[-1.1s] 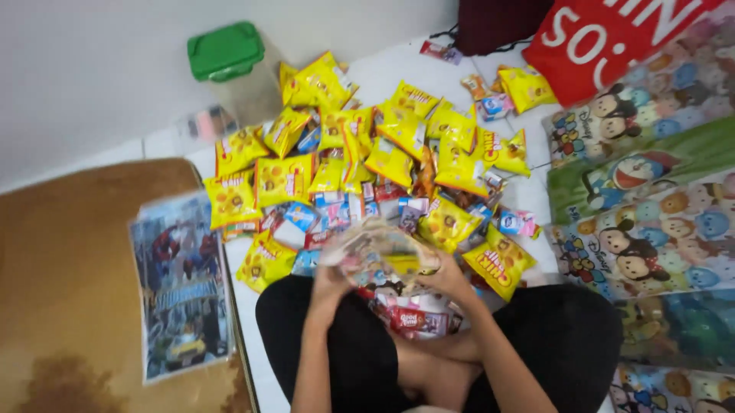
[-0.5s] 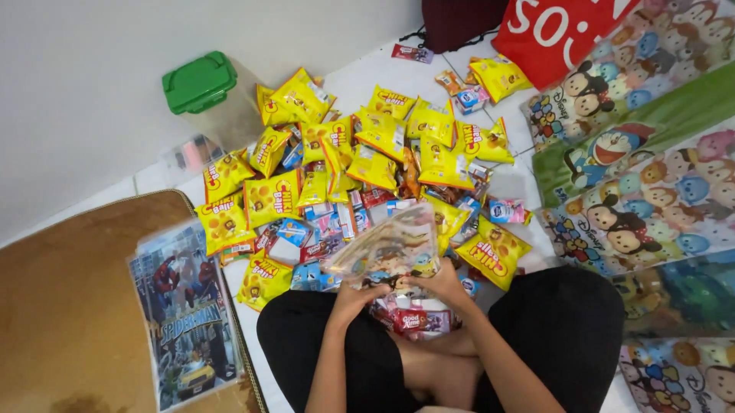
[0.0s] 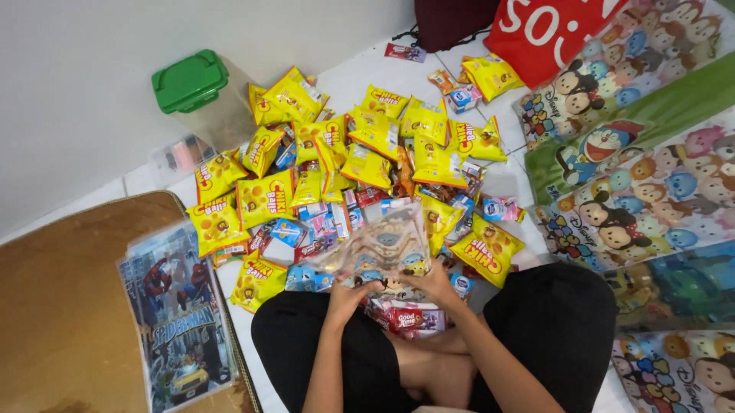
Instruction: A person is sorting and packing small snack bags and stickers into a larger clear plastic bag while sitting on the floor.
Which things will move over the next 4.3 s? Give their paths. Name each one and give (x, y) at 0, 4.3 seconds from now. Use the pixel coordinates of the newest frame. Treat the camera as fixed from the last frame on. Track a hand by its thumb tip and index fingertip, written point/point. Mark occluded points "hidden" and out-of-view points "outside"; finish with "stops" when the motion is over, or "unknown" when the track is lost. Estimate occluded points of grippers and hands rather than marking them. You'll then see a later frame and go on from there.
Disney Tsum Tsum plastic gift bag: (381, 250) (536, 165)
Spider-Man plastic gift bag: (180, 321) (407, 258)
left hand: (383, 281)/(365, 257) (374, 266)/(382, 270)
right hand: (394, 278)/(402, 262) (456, 269)/(458, 255)

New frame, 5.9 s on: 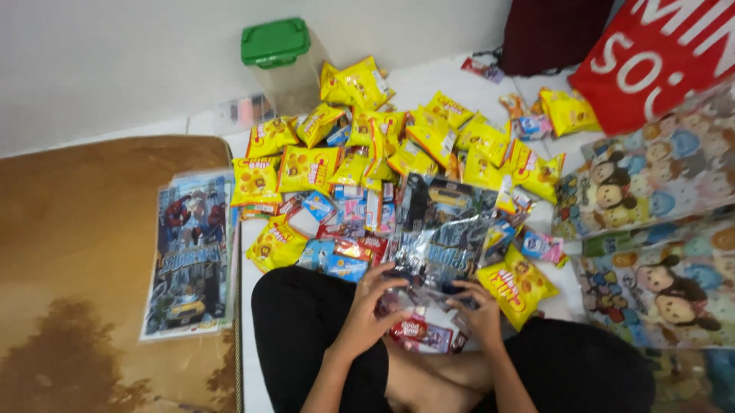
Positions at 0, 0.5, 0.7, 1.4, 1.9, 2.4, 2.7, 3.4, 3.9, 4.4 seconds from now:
Spider-Man plastic gift bag: (440, 243) (440, 243) (441, 243) (429, 248) (427, 248) (421, 241) stops
small blue milk carton: hidden (460, 307) (462, 307) (511, 325) hidden hidden hidden hidden hidden hidden
left hand: (409, 310)/(406, 282) (380, 291)/(396, 282) (370, 290)/(385, 273) (389, 304)/(404, 286) (387, 301)/(399, 281) (388, 299)/(400, 277) (387, 302)/(401, 279) (385, 302)/(400, 281) (385, 298)/(397, 279) (386, 304)/(397, 281)
right hand: (450, 304)/(451, 302) (446, 314)/(459, 273) (446, 315)/(479, 268) (510, 323)/(508, 306) (438, 313)/(432, 295) (484, 281)/(483, 274) (457, 290)/(478, 263) (457, 296)/(475, 277) (478, 303)/(487, 306) (425, 304)/(433, 291)

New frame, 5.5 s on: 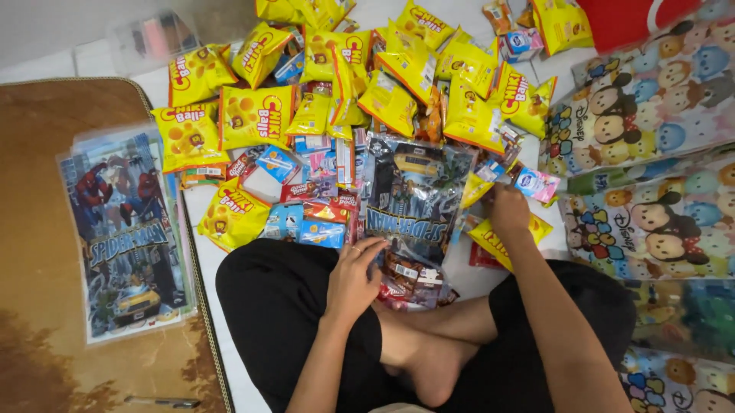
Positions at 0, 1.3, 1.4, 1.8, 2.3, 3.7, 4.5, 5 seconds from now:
yellow Chiki Balls snack bag: (508, 239) (502, 264) (499, 264) (493, 257) stops
right hand: (487, 200)/(493, 195) (478, 201)/(499, 183) (485, 202)/(495, 187) (441, 240)/(430, 229) (411, 253)/(401, 254) (507, 193)/(521, 161) (512, 190)/(511, 184) (494, 263)/(498, 269)

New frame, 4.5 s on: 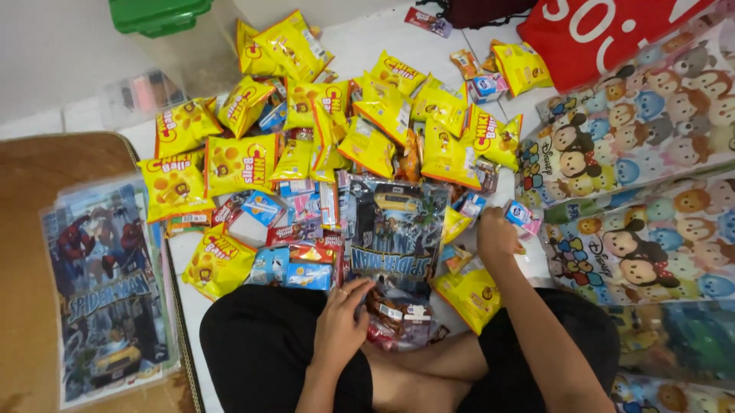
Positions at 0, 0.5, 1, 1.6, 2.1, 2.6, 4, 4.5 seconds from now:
Spider-Man plastic gift bag: (393, 243) (385, 247) (380, 249) (385, 244) (394, 246) (397, 250) (393, 355) (383, 373)
slim white and orange wafer pack: hidden (445, 294) (377, 322) (381, 323) (391, 327) (397, 321) hidden hidden
red snack packet: (331, 241) (331, 241) (331, 241) (324, 238) (325, 318) (377, 322) hidden hidden
left hand: (363, 310)/(374, 283) (360, 315)/(370, 290) (359, 319)/(367, 291) (329, 251)/(334, 235) (334, 306)/(326, 298) (381, 321)/(379, 310) (343, 392)/(343, 350) (314, 341)/(294, 309)
right hand: (492, 226)/(490, 219) (477, 303)/(482, 308) (396, 328)/(398, 319) (407, 321)/(407, 296) (398, 354)/(410, 289) (399, 338)/(408, 290) (483, 357)/(473, 351) (498, 312)/(492, 324)

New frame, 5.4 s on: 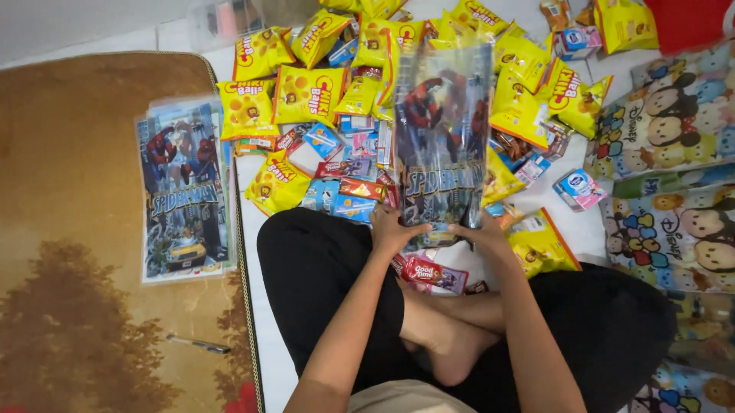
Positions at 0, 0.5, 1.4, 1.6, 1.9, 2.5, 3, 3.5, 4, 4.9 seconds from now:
Spider-Man plastic gift bag: (442, 149) (466, 146) (470, 169) (462, 173) (462, 171) (472, 164) (452, 157) (450, 149) (435, 147) (450, 134)
left hand: (432, 229)/(406, 215) (427, 243)/(416, 204) (423, 252)/(426, 219) (438, 253)/(425, 224) (438, 262)/(418, 221) (437, 247)/(420, 208) (443, 255)/(422, 207) (442, 249)/(406, 211) (433, 234)/(402, 192) (428, 247)/(405, 188)
right hand: (451, 229)/(468, 219) (483, 227)/(472, 229) (551, 239)/(508, 216) (554, 237)/(502, 260) (542, 243)/(489, 222) (500, 236)/(491, 218) (501, 238)/(480, 219) (501, 247)/(491, 224) (490, 249)/(480, 227) (501, 249)/(479, 218)

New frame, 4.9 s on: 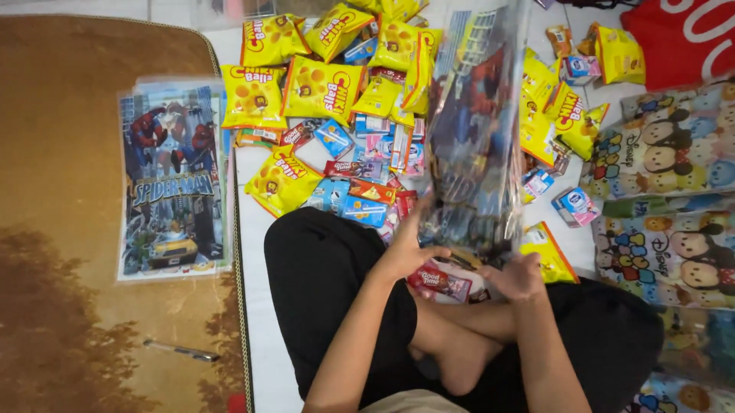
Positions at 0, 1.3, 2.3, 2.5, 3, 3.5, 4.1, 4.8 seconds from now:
Spider-Man plastic gift bag: (473, 143) (538, 137) (540, 164) (517, 146) (444, 113) (408, 189) (489, 182) (505, 232)
left hand: (449, 254)/(428, 194) (450, 276)/(450, 219) (471, 245)/(466, 205) (469, 248)/(457, 224) (467, 255)/(458, 222) (474, 243)/(458, 213) (440, 206)/(430, 211) (429, 226)/(427, 234)
right hand: (513, 259)/(489, 227) (474, 271)/(482, 239) (555, 295)/(503, 232) (515, 278)/(498, 232) (546, 274)/(525, 225) (546, 262)/(545, 219) (491, 254)/(492, 240) (519, 241)/(527, 245)

